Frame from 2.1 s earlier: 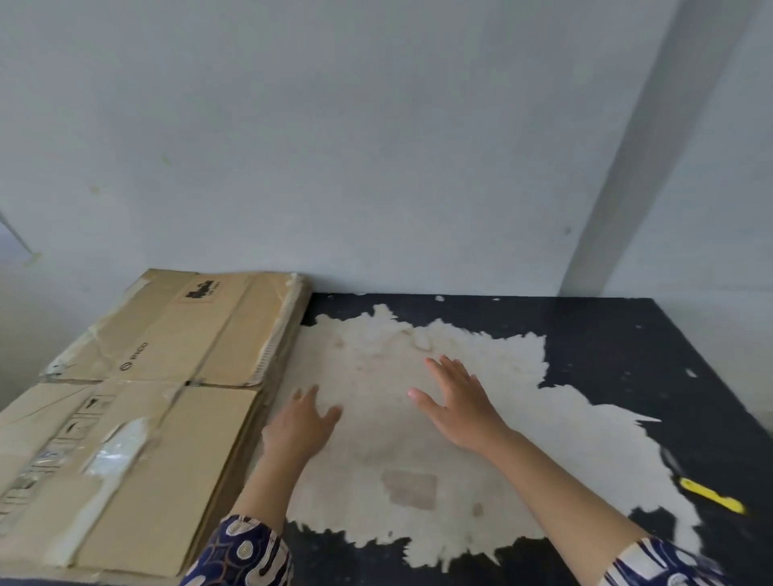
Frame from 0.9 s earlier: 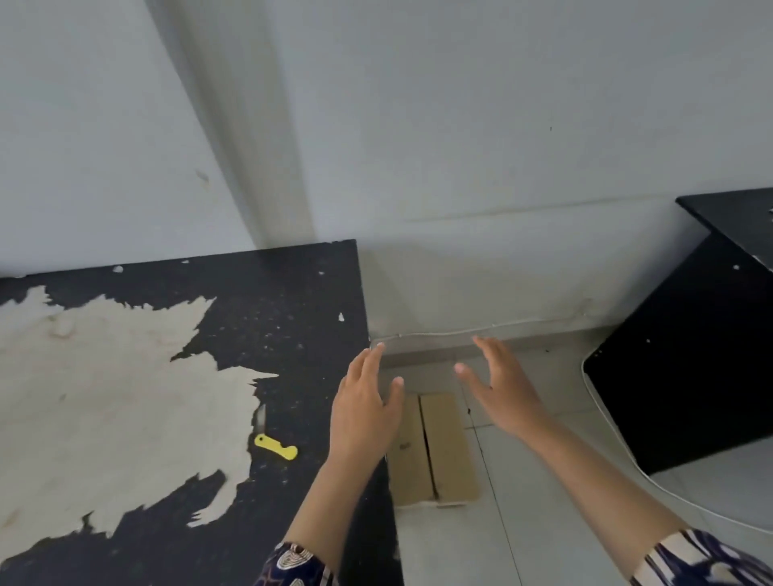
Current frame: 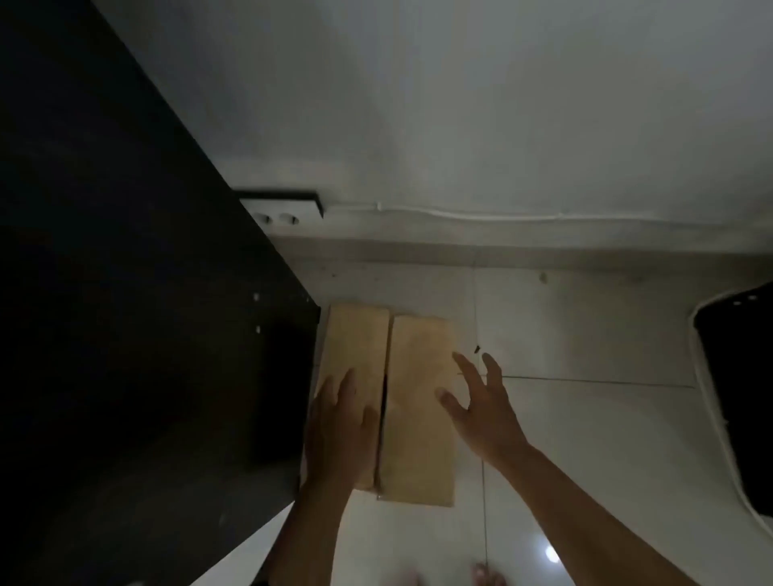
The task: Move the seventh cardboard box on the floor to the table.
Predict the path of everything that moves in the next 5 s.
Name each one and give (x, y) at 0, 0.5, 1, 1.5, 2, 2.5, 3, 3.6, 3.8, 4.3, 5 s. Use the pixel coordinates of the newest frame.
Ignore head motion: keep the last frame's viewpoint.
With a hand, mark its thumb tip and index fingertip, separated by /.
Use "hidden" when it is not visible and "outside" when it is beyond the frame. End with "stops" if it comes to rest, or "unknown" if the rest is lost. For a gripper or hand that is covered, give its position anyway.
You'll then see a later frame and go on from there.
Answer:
taped brown cardboard box: (384, 405) (388, 405) (446, 384) hidden hidden hidden hidden hidden hidden hidden hidden
left hand: (366, 398)/(346, 361) (372, 396)/(330, 361) (414, 368)/(341, 311) unknown
right hand: (436, 385)/(451, 347) (403, 402)/(435, 357) (474, 377)/(526, 295) unknown

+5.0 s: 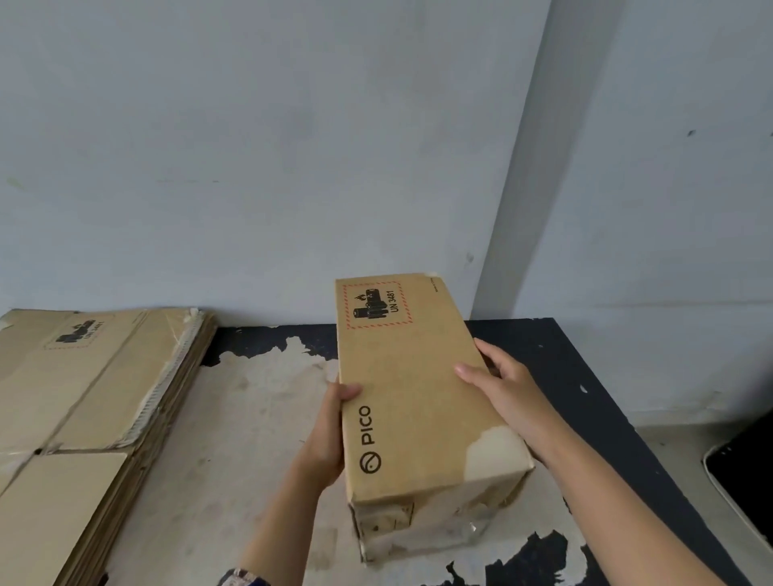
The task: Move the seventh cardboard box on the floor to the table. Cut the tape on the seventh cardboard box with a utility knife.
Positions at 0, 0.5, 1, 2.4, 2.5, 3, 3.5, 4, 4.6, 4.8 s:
taped brown cardboard box: (423, 411) (376, 412) (360, 427) (382, 428) (379, 425) (375, 420) (384, 416) (374, 410) (376, 408) (380, 414)
yellow utility knife: (595, 509) (595, 509) (595, 509) (591, 468) (567, 423) (400, 332) (348, 318) (345, 317) stops
left hand: (364, 389)/(386, 390) (275, 413)/(282, 386) (306, 380)/(295, 377) (383, 394)/(357, 373) (366, 377)/(344, 368) (342, 341)/(327, 313) (325, 332)/(326, 313) (313, 329)/(325, 315) stops
right hand: (452, 363)/(462, 332) (407, 366)/(422, 341) (402, 401)/(428, 365) (588, 470)/(589, 458) (569, 426)/(561, 422) (404, 326)/(398, 341) (353, 312)/(346, 316) (352, 316)/(347, 319) (346, 318)/(345, 320) (352, 317)/(349, 323)

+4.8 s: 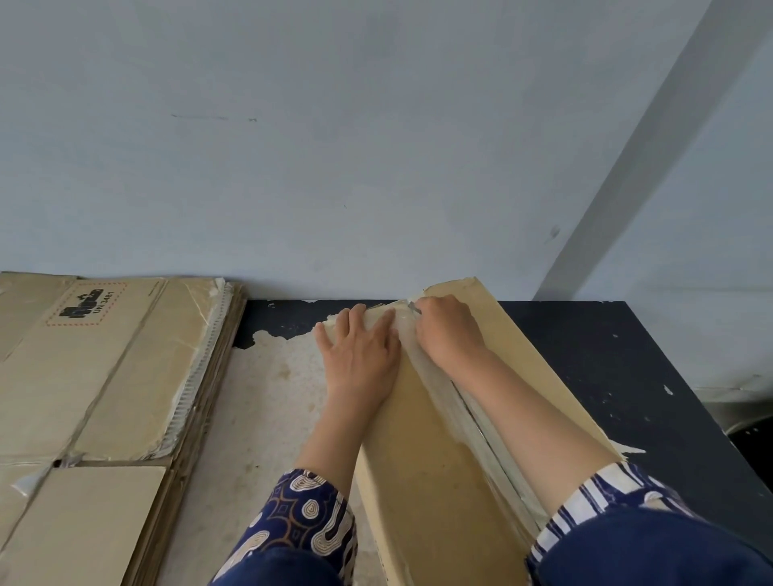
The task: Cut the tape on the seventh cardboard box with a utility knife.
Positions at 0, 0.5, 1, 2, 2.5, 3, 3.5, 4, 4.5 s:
yellow utility knife: (419, 312) (425, 319) (421, 317) (423, 322) (436, 330) (425, 327) (418, 323) (435, 352) (456, 386)
right hand: (432, 312)/(424, 316) (432, 320)/(422, 311) (430, 316)/(420, 309) (429, 320)/(423, 318) (441, 327)/(430, 310) (437, 327)/(427, 317) (433, 327)/(424, 326) (445, 349)/(435, 351) (455, 374)/(448, 377)

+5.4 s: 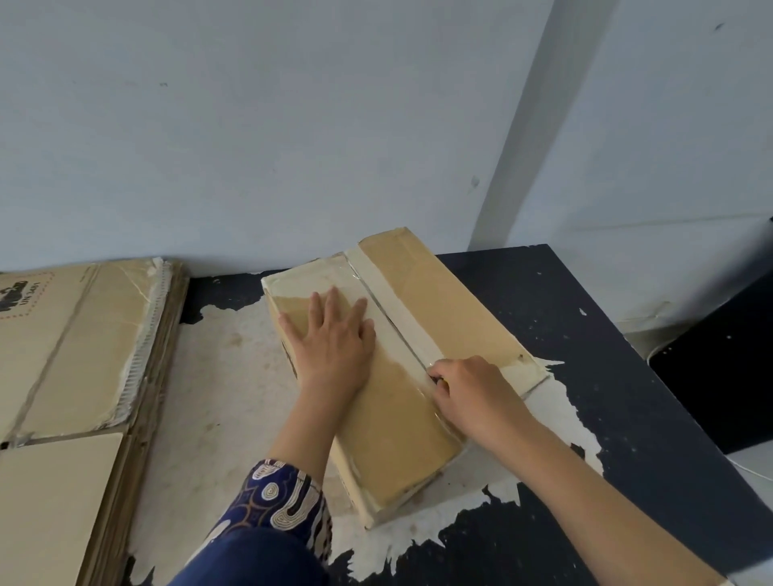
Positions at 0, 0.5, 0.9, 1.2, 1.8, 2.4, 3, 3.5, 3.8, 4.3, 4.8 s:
taped brown cardboard box: (399, 369) (396, 369) (397, 371) (402, 369) (394, 357) (343, 339) (336, 329) stops
yellow utility knife: (441, 384) (478, 435) (535, 421) (501, 360) (484, 333) (498, 333) (475, 340) (472, 343) (480, 356) (497, 351) (482, 361)
left hand: (364, 315)/(361, 292) (364, 315)/(362, 293) (394, 328)/(402, 302) (454, 405)/(457, 407) (487, 384)/(442, 389) (461, 342)/(452, 330) (451, 318)/(446, 313) (441, 313)/(448, 317) (442, 314)/(449, 318) (444, 314)/(443, 319) (417, 312)/(419, 316)
right hand: (435, 370)/(430, 372) (478, 428)/(464, 422) (522, 411)/(496, 381) (495, 357)/(485, 330) (483, 329)/(469, 315) (489, 320)/(476, 303) (472, 333)/(456, 314) (471, 333)/(456, 318) (472, 338)/(460, 322) (494, 323)/(482, 301) (475, 325)/(466, 306)

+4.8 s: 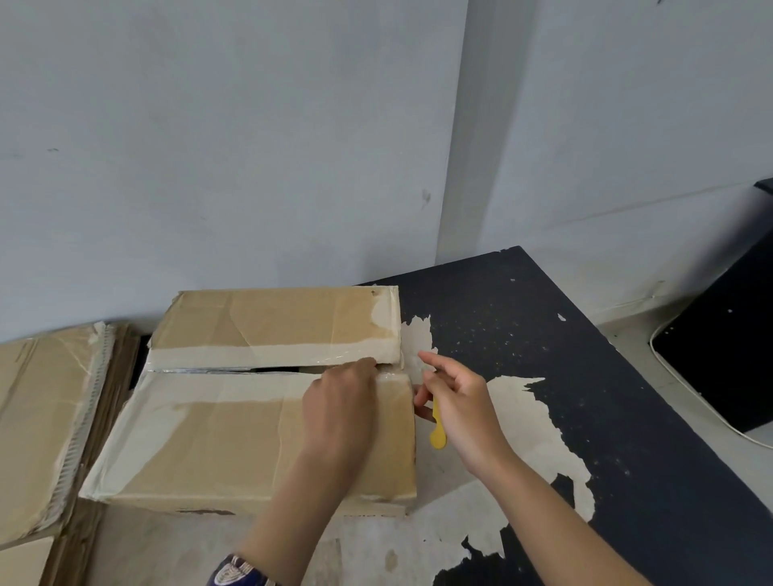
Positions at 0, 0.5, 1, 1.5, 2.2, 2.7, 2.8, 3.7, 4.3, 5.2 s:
taped brown cardboard box: (263, 393) (267, 392) (265, 392) (266, 393) (274, 392) (284, 420) (293, 428) (304, 439) (291, 468) (271, 458)
yellow utility knife: (436, 408) (436, 406) (428, 393) (424, 392) (426, 344) (394, 306) (410, 314) (460, 395) (452, 398) (439, 394)
left hand: (360, 361)/(366, 363) (376, 353)/(367, 323) (380, 347)/(366, 322) (377, 339)/(359, 330) (337, 349)/(301, 313) (333, 387)/(277, 334) (292, 373)/(232, 346) (349, 333)/(304, 314) (390, 392)/(373, 370) (388, 368)/(385, 369)
right hand: (425, 367)/(413, 348) (424, 366)/(413, 349) (420, 358)/(407, 343) (415, 363)/(395, 352) (419, 314)/(408, 304) (393, 295)/(376, 291) (410, 303)/(393, 299) (450, 375)/(440, 371) (449, 355)/(435, 340) (431, 369)/(412, 361)

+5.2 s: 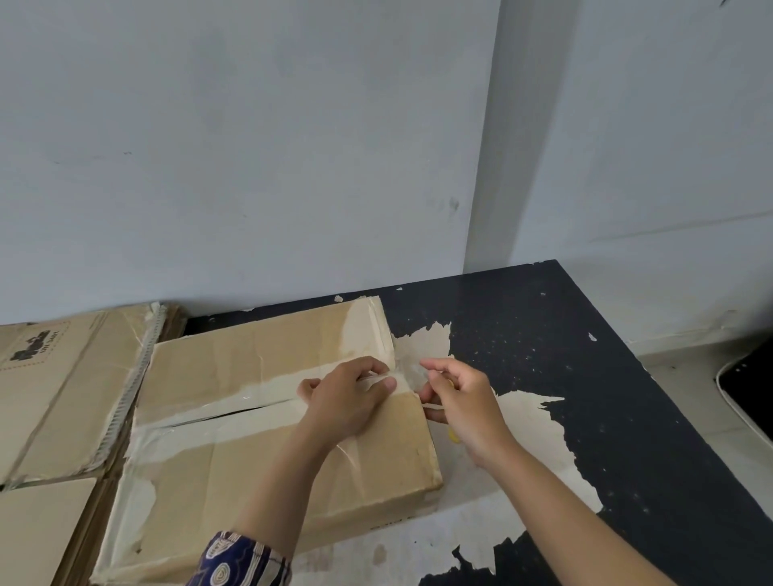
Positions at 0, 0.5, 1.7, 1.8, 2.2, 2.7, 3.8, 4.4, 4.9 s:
yellow utility knife: (437, 396) (438, 378) (433, 408) (441, 396) (435, 380) (434, 380) (433, 363) (459, 374) (579, 417)
left hand: (389, 366)/(388, 367) (389, 368)/(392, 371) (388, 366)/(393, 372) (386, 364)/(391, 370) (391, 363)/(392, 367) (370, 381)/(350, 332) (366, 354)/(338, 361) (363, 358)/(336, 348) (375, 422)/(346, 415)
right hand: (431, 372)/(414, 361) (426, 369)/(407, 364) (430, 394)/(413, 391) (435, 382)/(419, 376) (420, 369)/(400, 367) (428, 360)/(413, 351) (426, 349)/(407, 344) (450, 360)/(439, 352) (581, 420)/(580, 405)

